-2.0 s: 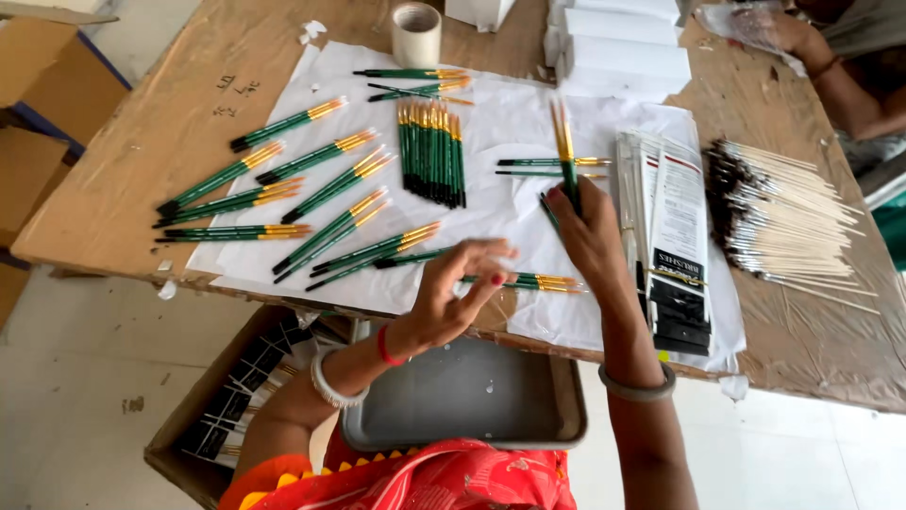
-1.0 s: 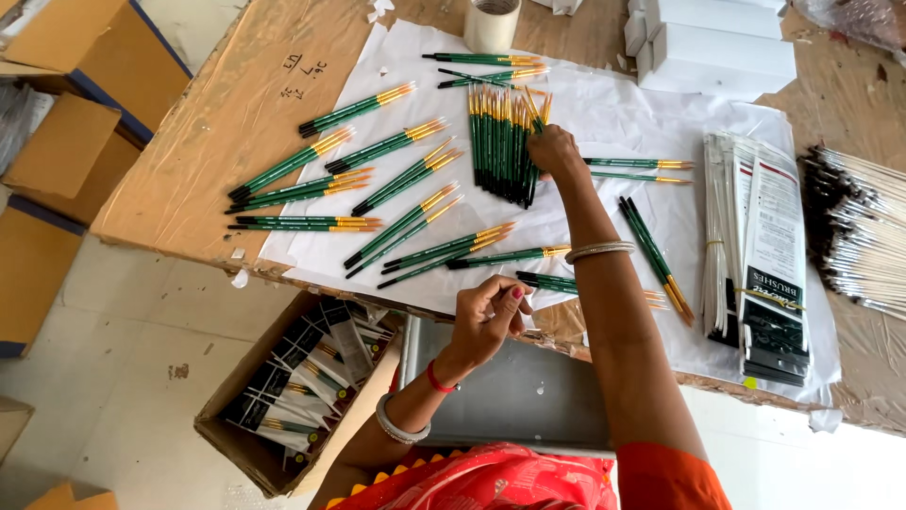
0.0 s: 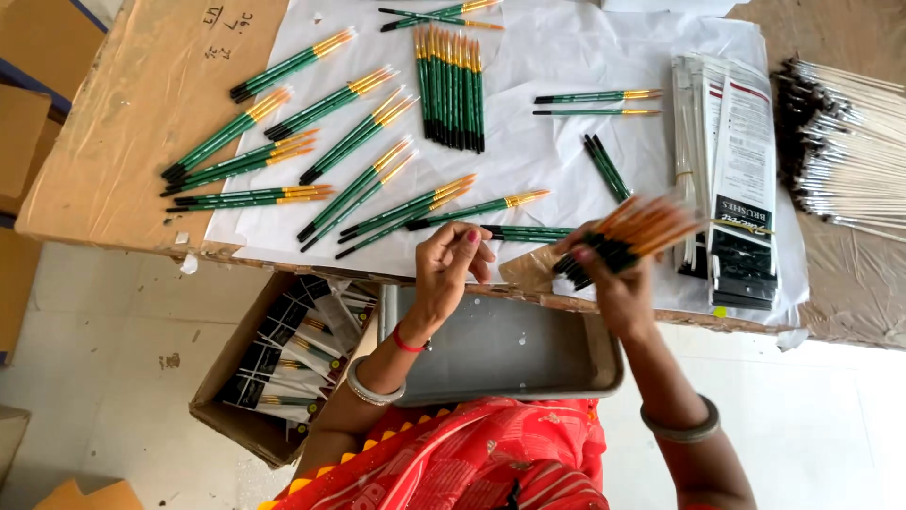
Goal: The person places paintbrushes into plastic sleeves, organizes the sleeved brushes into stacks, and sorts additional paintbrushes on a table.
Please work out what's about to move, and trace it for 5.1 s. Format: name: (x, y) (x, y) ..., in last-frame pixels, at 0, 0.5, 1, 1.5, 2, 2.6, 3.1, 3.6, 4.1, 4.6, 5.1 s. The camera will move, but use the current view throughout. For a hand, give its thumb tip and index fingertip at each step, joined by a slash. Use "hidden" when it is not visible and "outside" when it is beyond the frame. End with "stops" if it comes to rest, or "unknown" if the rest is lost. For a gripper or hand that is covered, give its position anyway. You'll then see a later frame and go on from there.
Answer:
handful of green paintbrushes: (623, 242) (614, 233) (619, 230) (635, 245) (673, 260) (659, 243) (622, 250) (617, 245) (628, 254) (659, 266) (658, 269)
small set of green paintbrushes: hidden (562, 197) (554, 202) (531, 213) (551, 91) (556, 60) stops
small set of green paintbrushes: hidden hidden hidden hidden hidden hidden (585, 224) (576, 222) (565, 214) (581, 157) (587, 140)
left hand: (473, 233)/(486, 236) (589, 223)/(591, 210) (582, 215)/(595, 206) (564, 232)/(573, 234) (521, 122)/(526, 116) (613, 58)/(600, 41) (611, 242)/(615, 225) (604, 235)/(608, 221) (587, 231)/(593, 224) (569, 177)/(555, 160) (591, 154)/(606, 136)
right hand: (579, 249)/(574, 239) (543, 270)/(542, 248) (542, 271)/(545, 252) (559, 269)/(562, 253) (630, 297)/(602, 283) (622, 271)/(595, 280) (551, 287)/(549, 267) (543, 291)/(548, 268) (551, 288)/(554, 260) (578, 276)/(581, 266) (576, 275)/(579, 265)

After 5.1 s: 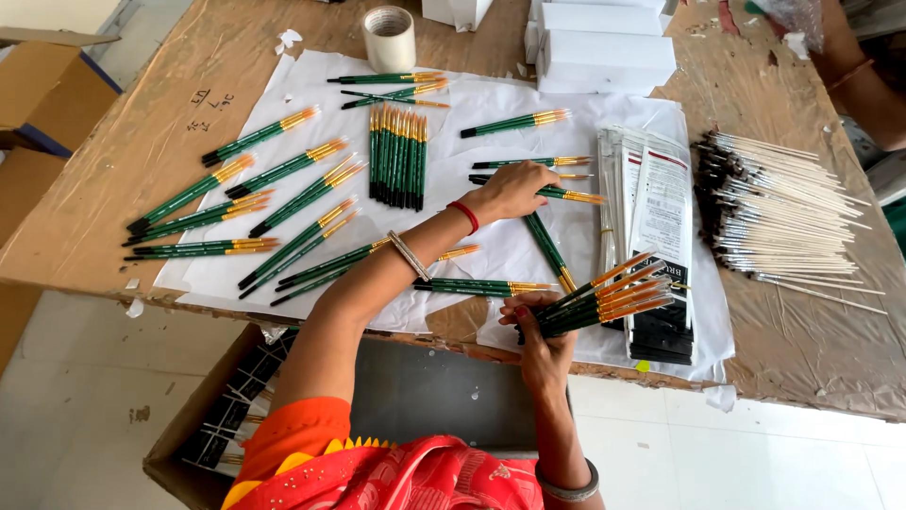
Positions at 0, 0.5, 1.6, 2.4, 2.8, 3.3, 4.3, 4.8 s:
handful of green paintbrushes: (595, 302) (598, 306) (555, 281) (508, 270) (529, 274) (533, 256) (445, 169) (440, 141)
small set of green paintbrushes: (538, 190) (520, 213) (483, 219) (464, 229) stops
small set of green paintbrushes: hidden hidden hidden (482, 252) (421, 234) (228, 137) (136, 199) (136, 199)
left hand: (544, 203)/(556, 187) (528, 226)/(534, 212) (490, 214)/(511, 199) (499, 264)/(518, 254) (445, 231)/(462, 228) (230, 156)/(231, 148) (324, 306)/(319, 275) (313, 342)/(316, 324)
right hand: (520, 308)/(523, 298) (520, 309)/(523, 299) (507, 300)/(496, 296) (469, 303)/(465, 299) (473, 296)/(466, 285) (490, 295)/(479, 297) (432, 170)/(455, 165) (430, 149)/(443, 151)

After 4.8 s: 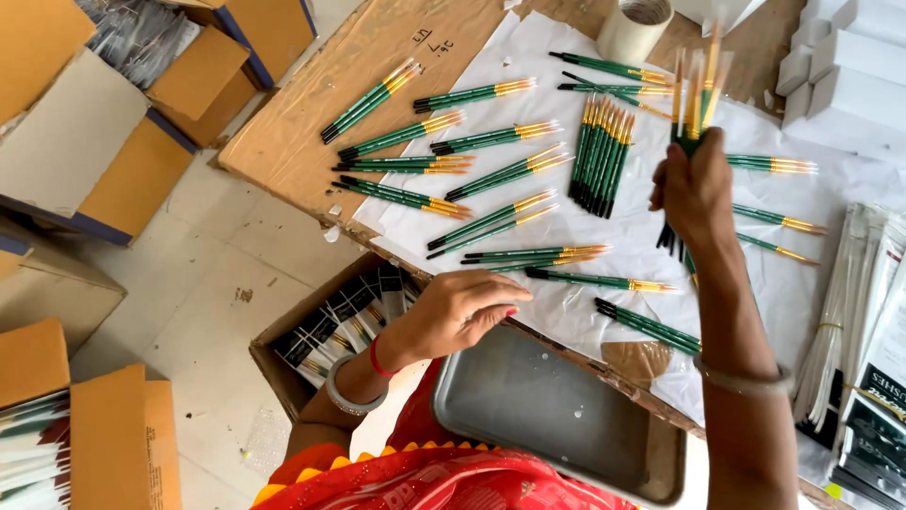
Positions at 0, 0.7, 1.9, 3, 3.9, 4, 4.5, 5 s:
handful of green paintbrushes: (688, 142) (716, 330) (739, 353) (729, 358) (694, 313) (694, 312) hidden hidden
small set of green paintbrushes: hidden (674, 294) (614, 246) (455, 62) (451, 43) stops
left hand: (511, 310)/(527, 295) (725, 331)/(730, 310) (626, 287)/(637, 279) (525, 80)/(543, 70) (717, 316)/(736, 314) (721, 318)/(741, 314) (707, 323)/(730, 330) (704, 332)/(712, 337)
right hand: (672, 147)/(685, 153) (637, 349)/(630, 337) (643, 354)/(638, 341) (644, 363)/(645, 343) (630, 350)/(628, 335) stops

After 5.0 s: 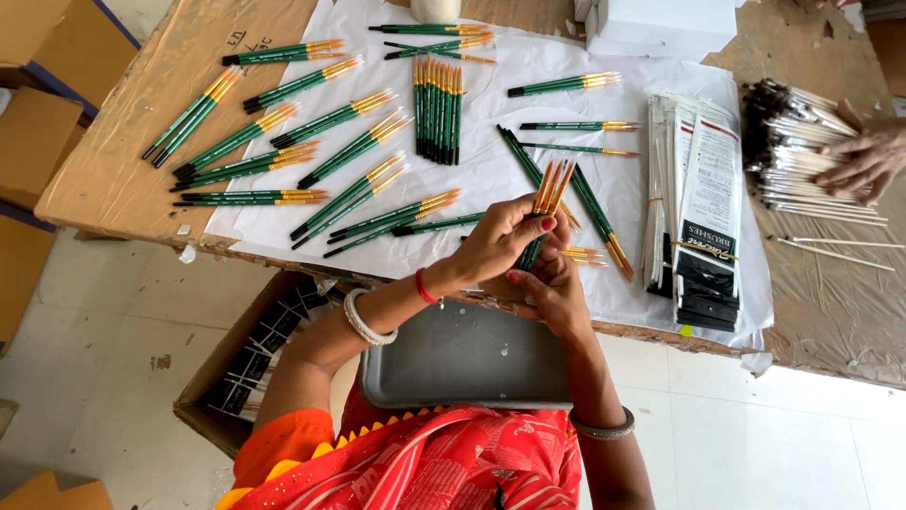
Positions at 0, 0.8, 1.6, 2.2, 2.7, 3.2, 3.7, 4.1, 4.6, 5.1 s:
large bunch of green paintbrushes: (437, 112) (436, 105) (465, 81) (616, 220) (618, 219) (612, 221) (614, 215) (592, 201) (608, 201) (605, 202)
small set of green paintbrushes: (542, 215) (444, 233) (432, 222) (391, 73) (377, 77) (384, 78) (370, 92) (367, 81) stops
single thin green paintbrush: (440, 52) (440, 52) (440, 52) (440, 52) (428, 76) (434, 41) stops
left hand: (554, 228)/(564, 232) (463, 235)/(449, 260) (452, 221)/(442, 249) (389, 91)/(377, 89) (374, 84)/(368, 86) (385, 82)/(378, 79) (360, 92)/(367, 87) (451, 83)/(451, 85) (572, 185)/(577, 175) (560, 179)/(576, 171)
right hand: (517, 276)/(515, 262) (435, 79)/(476, 83) (454, 67)/(468, 63) (566, 240)/(567, 234) (556, 239)/(553, 238) (555, 240)/(550, 238) (554, 237)/(549, 235) (539, 244)/(538, 228) stops

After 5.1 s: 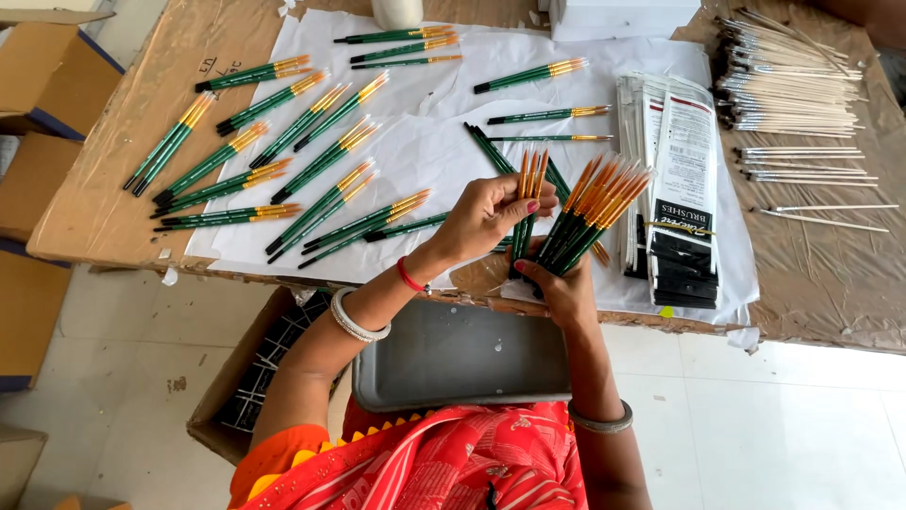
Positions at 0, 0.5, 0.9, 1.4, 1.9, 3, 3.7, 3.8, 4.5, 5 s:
large bunch of green paintbrushes: (586, 220) (587, 222) (582, 223) (606, 231) (602, 235) (590, 231) (590, 226) (592, 226) (634, 246) (614, 220)
small set of green paintbrushes: (527, 205) (525, 206) (526, 209) (498, 212) (387, 123) (380, 130) stops
small set of green paintbrushes: hidden hidden hidden hidden hidden (542, 206) (529, 206) (530, 209) (492, 222) (416, 147)
left hand: (535, 201)/(552, 191) (540, 207)/(549, 195) (544, 209)/(551, 199) (513, 223)/(522, 212) (386, 121)/(391, 119) (558, 221)/(562, 209) (549, 206)/(554, 195) (548, 207)/(553, 196) (519, 226)/(528, 207) (412, 151)/(416, 150)
right hand: (518, 267)/(519, 247) (523, 266)/(522, 245) (521, 264)/(520, 247) (533, 253)/(531, 242) (531, 264)/(530, 250) (518, 266)/(521, 249) (519, 268)/(521, 255) (517, 268)/(519, 255) (561, 249)/(557, 245) (591, 259)/(557, 241)

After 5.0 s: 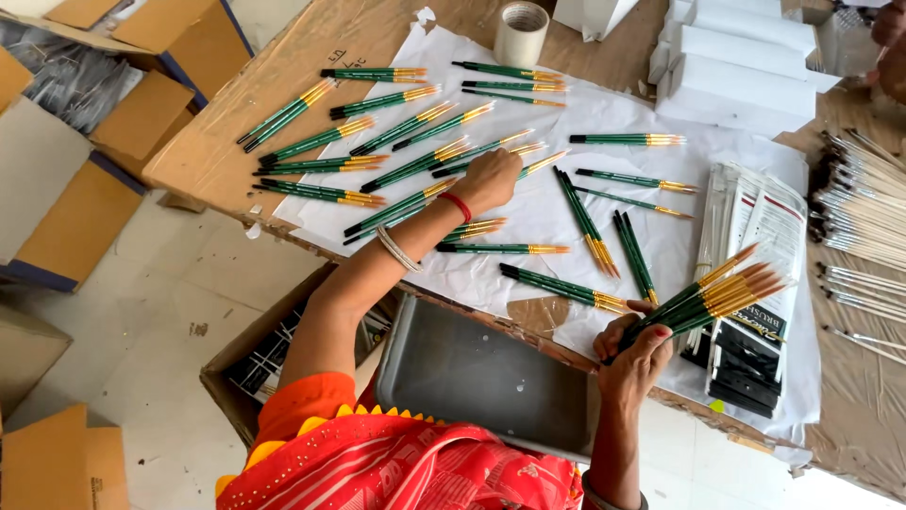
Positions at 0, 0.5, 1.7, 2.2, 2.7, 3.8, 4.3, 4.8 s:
large bunch of green paintbrushes: (701, 303) (707, 321) (660, 298) (662, 298) (727, 319) (719, 325) (685, 321) (655, 299)
small set of green paintbrushes: hidden hidden (619, 268) (620, 269) (617, 292) (597, 113) (631, 119) (631, 119)
left hand: (502, 178)/(506, 178) (503, 191)/(503, 184) (633, 274)/(647, 268) (636, 277)/(645, 268) (610, 309)/(614, 311) (607, 96)/(612, 97) (700, 295)/(724, 283) (673, 296)/(683, 289)
right hand: (670, 333)/(632, 305) (653, 316)/(627, 324) (578, 319)/(584, 301) (580, 322)/(586, 299) (657, 318)/(640, 321) (697, 349)/(654, 338) (636, 321)/(624, 314) (588, 327)/(588, 309)

